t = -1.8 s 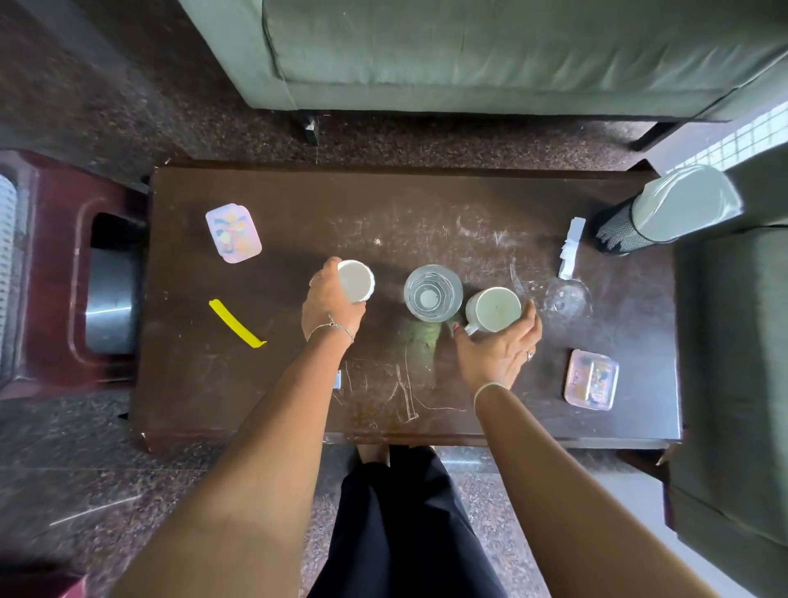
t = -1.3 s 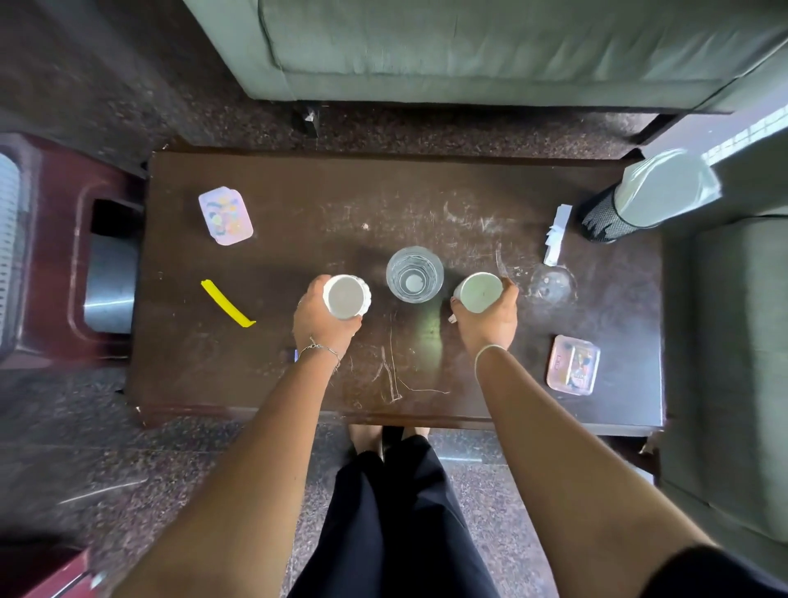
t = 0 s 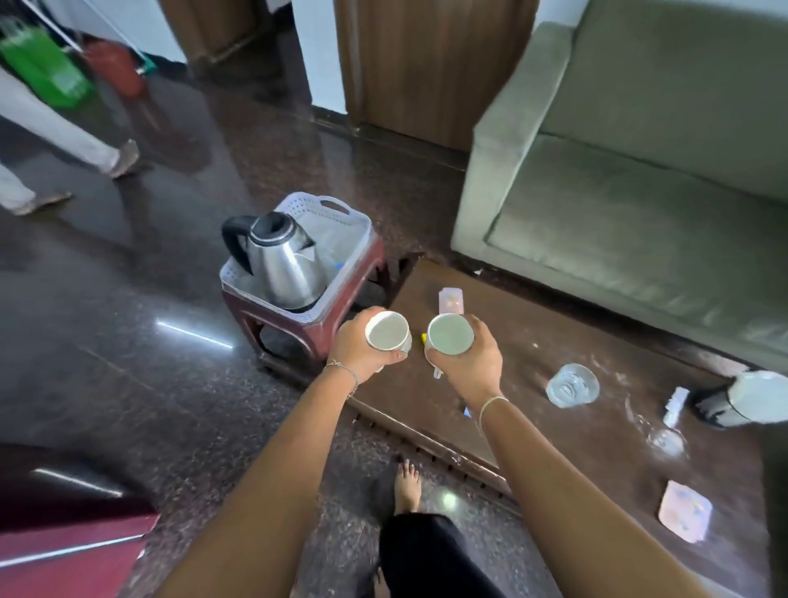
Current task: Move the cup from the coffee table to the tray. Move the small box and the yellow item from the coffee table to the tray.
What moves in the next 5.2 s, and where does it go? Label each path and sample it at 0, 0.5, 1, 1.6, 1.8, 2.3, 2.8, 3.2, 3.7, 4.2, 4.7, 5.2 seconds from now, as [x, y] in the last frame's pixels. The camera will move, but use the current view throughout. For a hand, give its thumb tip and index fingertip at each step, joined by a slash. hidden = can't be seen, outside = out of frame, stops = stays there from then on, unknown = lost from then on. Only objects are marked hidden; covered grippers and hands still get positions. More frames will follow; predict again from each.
white cup: [388, 332] [332, 222] [295, 177] [295, 225] [298, 233] stops
white mug with handle: [449, 335] [385, 230] [348, 196] [326, 235] [324, 240] [326, 247] stops
small pink box: [451, 301] [451, 301] [451, 301] [451, 301] [451, 301] [451, 301] [451, 301] [451, 301] [449, 298] [443, 287] [408, 290] [385, 312]
left hand: [406, 356]/[390, 318] [348, 241]/[327, 208] [302, 195]/[298, 165] [285, 239]/[302, 219] [288, 246]/[305, 228] [288, 250]/[306, 232] [329, 207]/[339, 198] [409, 261]/[411, 257] [417, 305]/[418, 302] [426, 287]/[421, 288] [404, 285]/[407, 285] [381, 307]/[383, 311]
right hand: [426, 346]/[453, 321] [367, 243]/[382, 215] [333, 209]/[350, 184] [321, 246]/[330, 223] [319, 250]/[327, 229] [330, 259]/[330, 231] [376, 250]/[382, 231] [454, 289]/[466, 291] [438, 303]/[463, 302] [450, 285]/[444, 296] [433, 309]/[431, 318] [439, 362]/[440, 355]

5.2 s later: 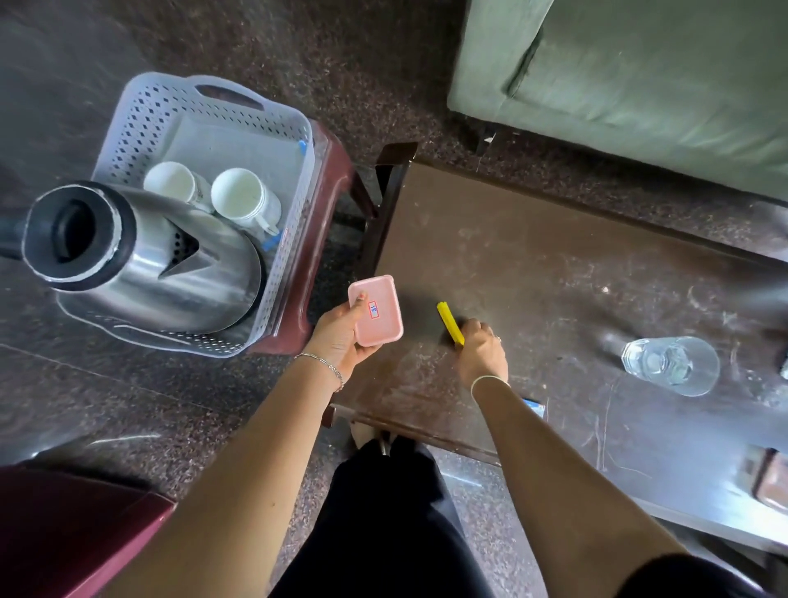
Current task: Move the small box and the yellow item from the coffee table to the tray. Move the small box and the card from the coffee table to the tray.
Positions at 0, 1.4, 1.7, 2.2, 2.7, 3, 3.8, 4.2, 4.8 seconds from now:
small pink box: [376, 311] [122, 89] [159, 118] [169, 131] [161, 122] [167, 125] [167, 131] stops
yellow plastic clip: [451, 324] [277, 115] [290, 143] [294, 153] [296, 178] [293, 196] [291, 181] [291, 181] hidden
left hand: [367, 299]/[371, 300] [98, 61]/[110, 81] [138, 91]/[139, 105] [140, 130]/[144, 117] [143, 124]/[151, 110] [163, 143]/[172, 125] [358, 181]/[369, 175] [504, 391]/[509, 382] [515, 430]/[512, 404]
right hand: [468, 348]/[466, 332] [246, 109]/[257, 112] [264, 134]/[274, 140] [274, 146]/[278, 147] [278, 174]/[293, 173] [286, 171]/[299, 173] [436, 278]/[445, 283] [571, 450]/[575, 447] [544, 444]/[540, 411]

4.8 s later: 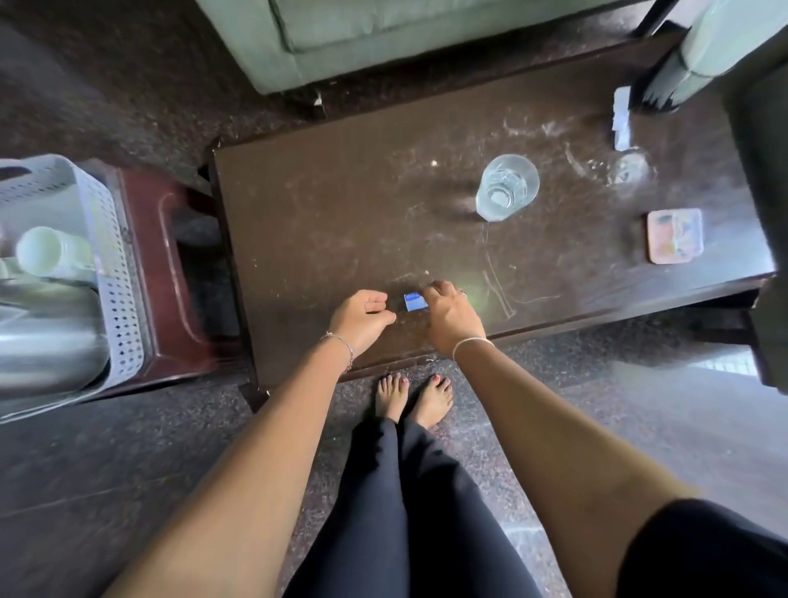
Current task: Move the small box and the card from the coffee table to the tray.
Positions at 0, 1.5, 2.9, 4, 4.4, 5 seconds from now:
small blue card pack: [416, 301] [608, 216] [479, 214] outside outside outside
small pink box: [675, 235] [675, 235] [594, 213] outside outside [7, 213]
left hand: [393, 317]/[387, 299] [609, 220]/[611, 216] [479, 223]/[470, 212] outside outside outside
right hand: [440, 318]/[426, 294] [655, 252]/[663, 252] [652, 187]/[570, 197] outside outside [3, 187]/[8, 189]

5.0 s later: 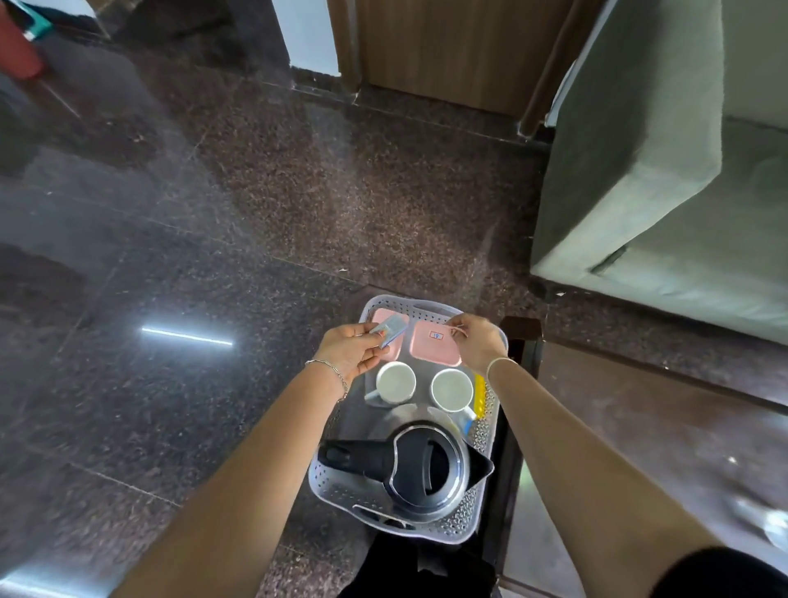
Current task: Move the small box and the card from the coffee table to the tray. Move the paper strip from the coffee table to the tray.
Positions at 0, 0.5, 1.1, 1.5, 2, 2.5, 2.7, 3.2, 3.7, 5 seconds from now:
small blue card pack: [390, 328] [393, 334] [442, 340] [484, 352] [471, 366] stops
left hand: [386, 335]/[384, 328] [388, 339]/[387, 331] [430, 343]/[433, 330] [449, 349]/[449, 337] [439, 351]/[439, 345] [480, 347]/[480, 341] [540, 363]/[542, 356] outside outside outside
right hand: [456, 332]/[446, 327] [444, 335]/[457, 327] [462, 328]/[457, 327] [492, 352]/[496, 342] [492, 356]/[477, 350] [541, 357]/[532, 350] [598, 394]/[596, 391] outside outside outside

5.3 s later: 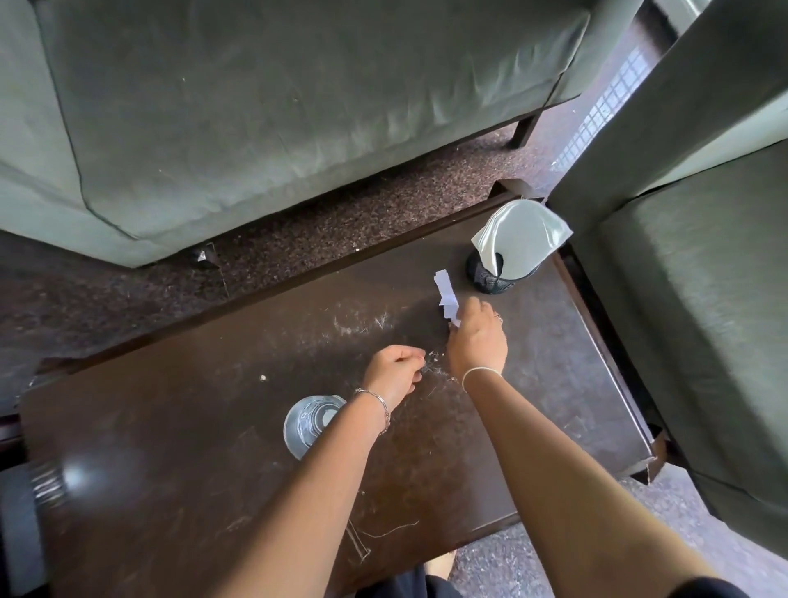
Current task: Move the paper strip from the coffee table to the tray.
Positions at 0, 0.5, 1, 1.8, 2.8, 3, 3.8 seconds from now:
white paper strip: [447, 297] [445, 329] [416, 491] outside outside outside outside
left hand: [418, 358]/[426, 353] [419, 365]/[421, 359] [365, 539]/[371, 513] outside outside outside outside
right hand: [457, 323]/[465, 315] [435, 340]/[436, 346] [392, 502]/[398, 517] outside outside outside outside

